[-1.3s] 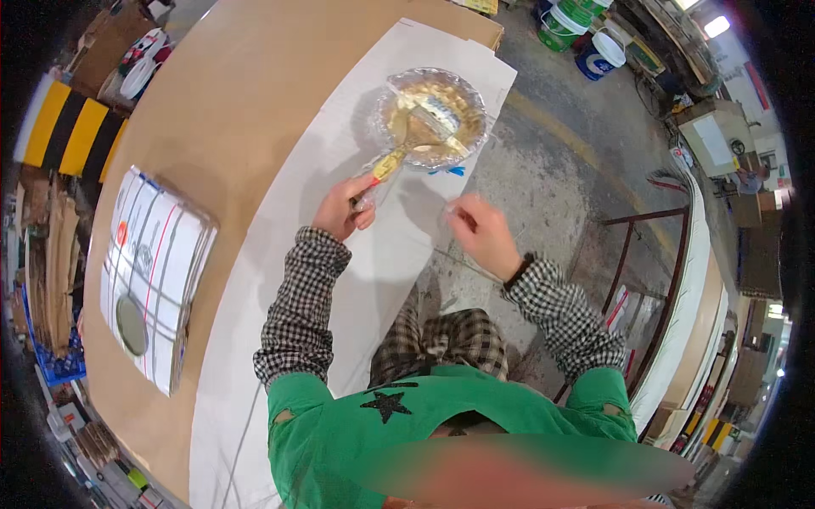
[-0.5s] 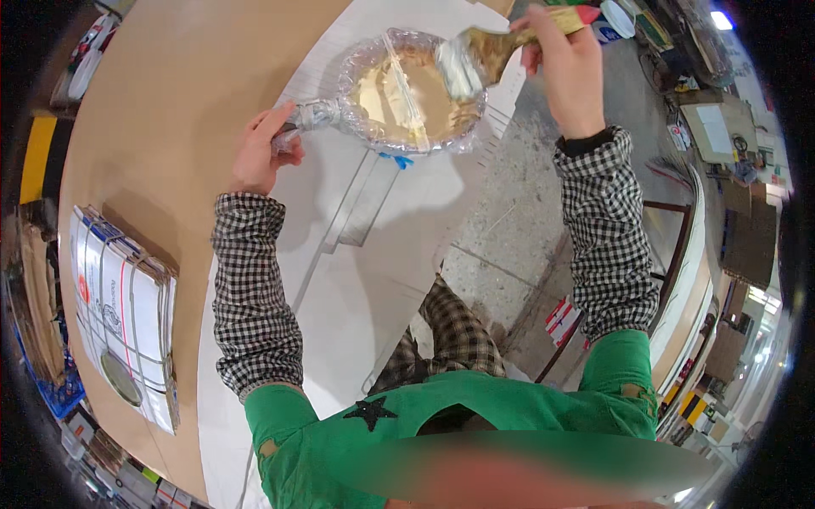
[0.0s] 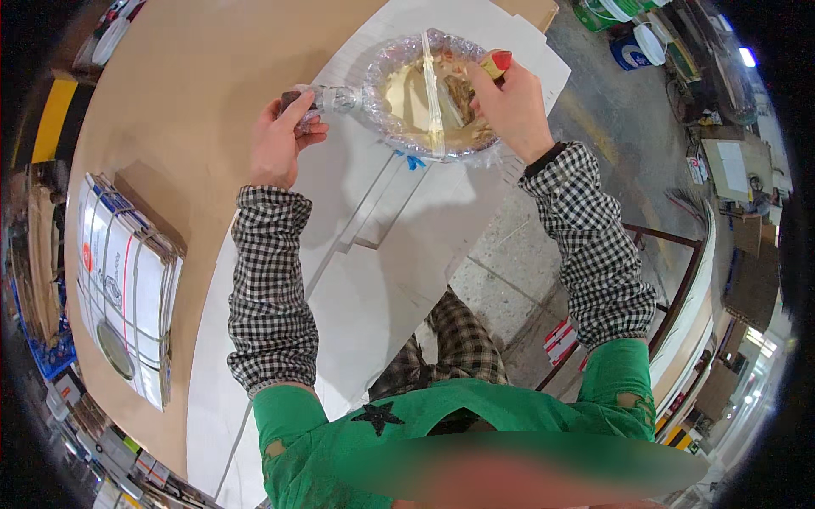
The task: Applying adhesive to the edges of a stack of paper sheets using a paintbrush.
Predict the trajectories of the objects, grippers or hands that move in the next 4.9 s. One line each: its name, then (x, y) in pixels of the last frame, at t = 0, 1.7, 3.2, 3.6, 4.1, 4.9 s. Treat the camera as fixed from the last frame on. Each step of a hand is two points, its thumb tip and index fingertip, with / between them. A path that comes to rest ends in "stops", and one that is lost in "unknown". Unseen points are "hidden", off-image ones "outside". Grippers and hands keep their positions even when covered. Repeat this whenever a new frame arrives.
wide paintbrush with red-tipped yellow handle: (469, 81) (502, 97) stops
plastic-wrapped glue pot with handle: (433, 97) (451, 100) stops
left hand: (306, 94)/(308, 97) (470, 151)/(469, 161) (478, 135)/(484, 141) (481, 126)/(484, 126) (487, 129)/(486, 127) (491, 124)/(501, 125)
right hand: (476, 64)/(483, 72) (483, 176)/(479, 177) (489, 131)/(487, 128) (496, 136)/(491, 133) (511, 139)/(501, 135) (517, 148)/(514, 152)

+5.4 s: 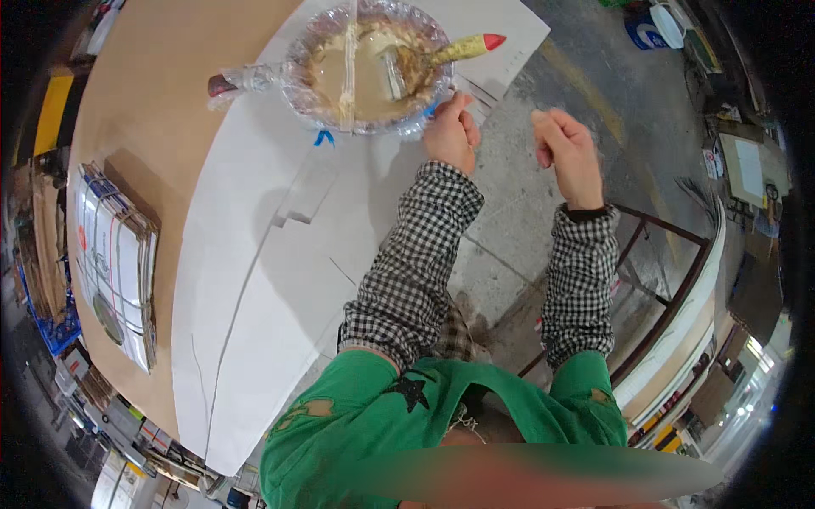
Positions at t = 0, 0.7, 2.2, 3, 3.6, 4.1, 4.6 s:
wide paintbrush with red-tipped yellow handle: (430, 60) (430, 60) (433, 40) (587, 123) (542, 166) (530, 166) (518, 166)
left hand: (459, 97)/(467, 104) (452, 130)/(455, 129) (311, 193)/(308, 181) (448, 178)/(420, 127) (411, 165)/(411, 138) (416, 166)/(420, 125) (406, 176)/(416, 132)
right hand: (533, 120)/(533, 132) (464, 97)/(459, 98) (518, 21)/(502, 16) (641, 144)/(622, 141) (592, 163)/(577, 160) (571, 158)/(558, 160) (562, 148)/(551, 152)

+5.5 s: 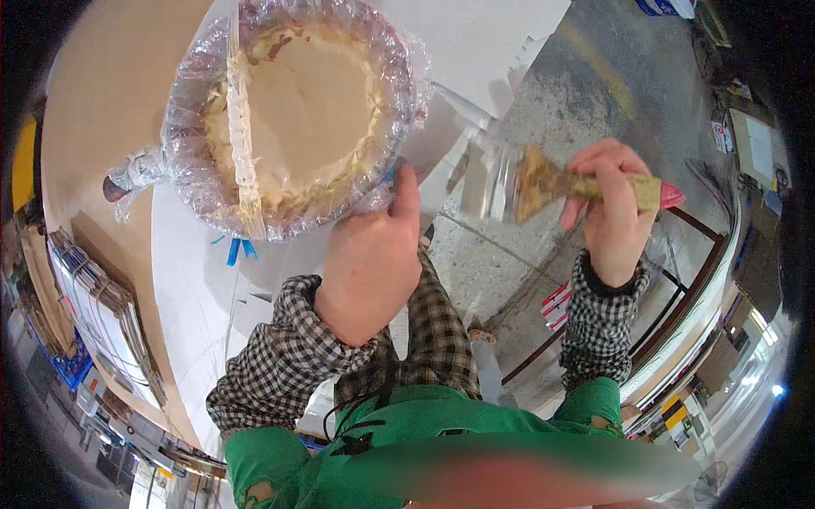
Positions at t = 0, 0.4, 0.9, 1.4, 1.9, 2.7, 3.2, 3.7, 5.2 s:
wide paintbrush with red-tipped yellow handle: (558, 186) (577, 152) (573, 163) (552, 201) (542, 235) (562, 305) (511, 289) (498, 268) (432, 364)
left hand: (399, 228)/(397, 168) (401, 230)/(402, 167) (396, 233)/(395, 170) (406, 224)/(398, 163) (413, 204)/(412, 169) (387, 282)/(336, 257) (345, 285)/(332, 267) (337, 296)/(335, 282) (358, 293)/(352, 282)
right hand: (618, 160)/(595, 165) (634, 143)/(611, 149) (639, 155)/(614, 155) (598, 196)/(583, 204) (574, 235)/(561, 241) (617, 303)/(593, 300) (567, 291)/(547, 285) (536, 275)/(520, 271) (456, 356)/(452, 355)

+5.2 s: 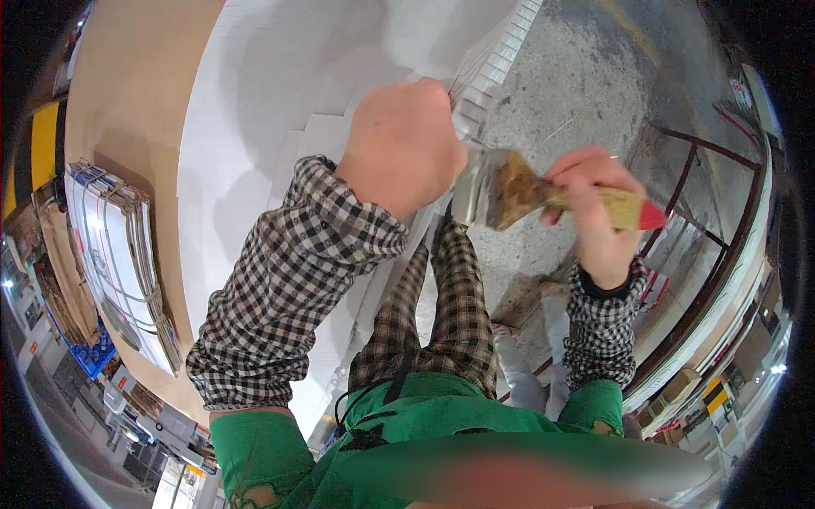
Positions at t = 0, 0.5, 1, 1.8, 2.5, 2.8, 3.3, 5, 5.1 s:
wide paintbrush with red-tipped yellow handle: (542, 196) (545, 228) (556, 258) (505, 227) (527, 223) (502, 252) (504, 269) (459, 300) (453, 303)
left hand: (436, 128)/(426, 120) (443, 116)/(418, 108) (396, 231)/(351, 205) (376, 240)/(369, 225) (381, 238)/(373, 229) (385, 235)/(377, 228) (391, 237)/(382, 230) (338, 317)/(324, 307) (337, 318)/(323, 308)
right hand: (572, 173)/(566, 175) (587, 216)/(574, 219) (597, 249)/(582, 250) (552, 210)/(540, 209) (554, 227)/(544, 224) (517, 255)/(516, 253) (523, 266)/(519, 263) (487, 306)/(483, 297) (483, 308)/(479, 299)

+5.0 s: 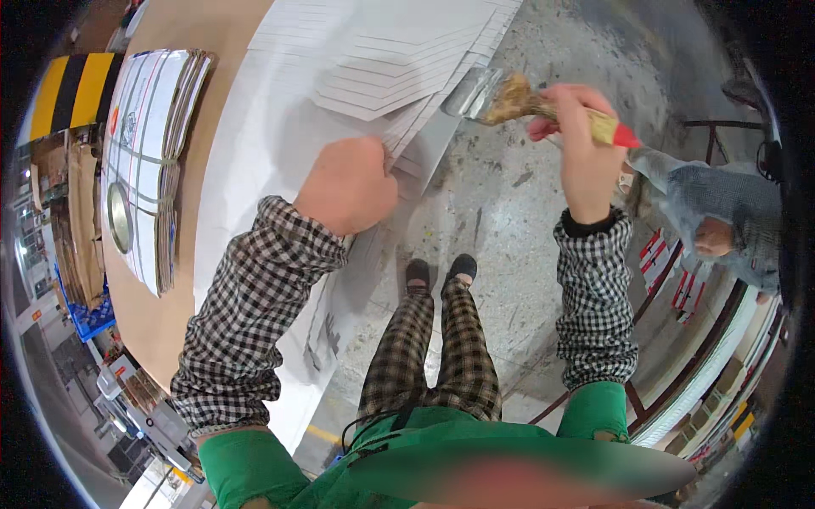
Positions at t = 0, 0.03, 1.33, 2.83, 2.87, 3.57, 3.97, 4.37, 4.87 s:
wide paintbrush with red-tipped yellow handle: (530, 104) (525, 109) (503, 164) (543, 349) (542, 354) (514, 431) (482, 458) stops
left hand: (383, 172)/(367, 165) (382, 172)/(367, 166) (399, 173)/(381, 172) (379, 156)/(355, 127) (362, 146)/(340, 117) (545, 386)/(547, 368) (545, 459)/(541, 451) (561, 461)/(558, 454) (582, 450)/(575, 442)
right hand: (560, 98)/(553, 98) (557, 102)/(550, 102) (520, 163)/(518, 166) (556, 343)/(548, 345) (554, 348)/(547, 350) (519, 431)/(514, 429) (487, 458)/(485, 456) stops

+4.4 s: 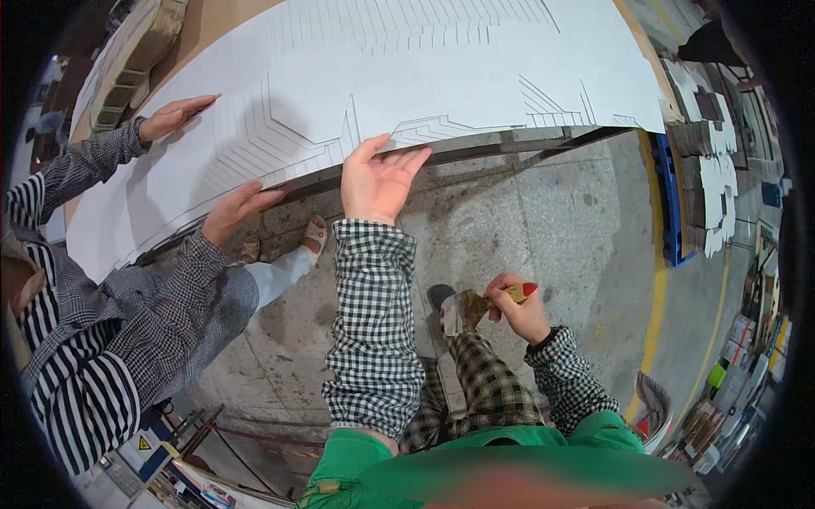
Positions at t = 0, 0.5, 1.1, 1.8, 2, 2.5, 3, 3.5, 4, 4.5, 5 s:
wide paintbrush with red-tipped yellow handle: (486, 304) (487, 294) (494, 291) (492, 300) (492, 301) (487, 292) (499, 283) (494, 282) (494, 279) (500, 272) (474, 285)
left hand: (375, 137)/(390, 131) (307, 157)/(336, 149) (339, 162)/(352, 157) (362, 129)/(382, 129) (364, 133)/(383, 129) (364, 137)/(385, 132) (241, 216)/(249, 220) (197, 195)/(214, 188) (193, 197)/(213, 188) (201, 231)/(224, 227) (267, 213)/(267, 216)
right hand: (492, 292)/(489, 299) (494, 277)/(492, 285) (500, 274)/(498, 282) (499, 286)/(496, 292) (501, 284)/(498, 292) (498, 274)/(496, 280) (509, 263)/(505, 273) (503, 261)/(500, 270) (501, 259)/(497, 269) (497, 252)/(499, 261) (481, 268)/(480, 274)

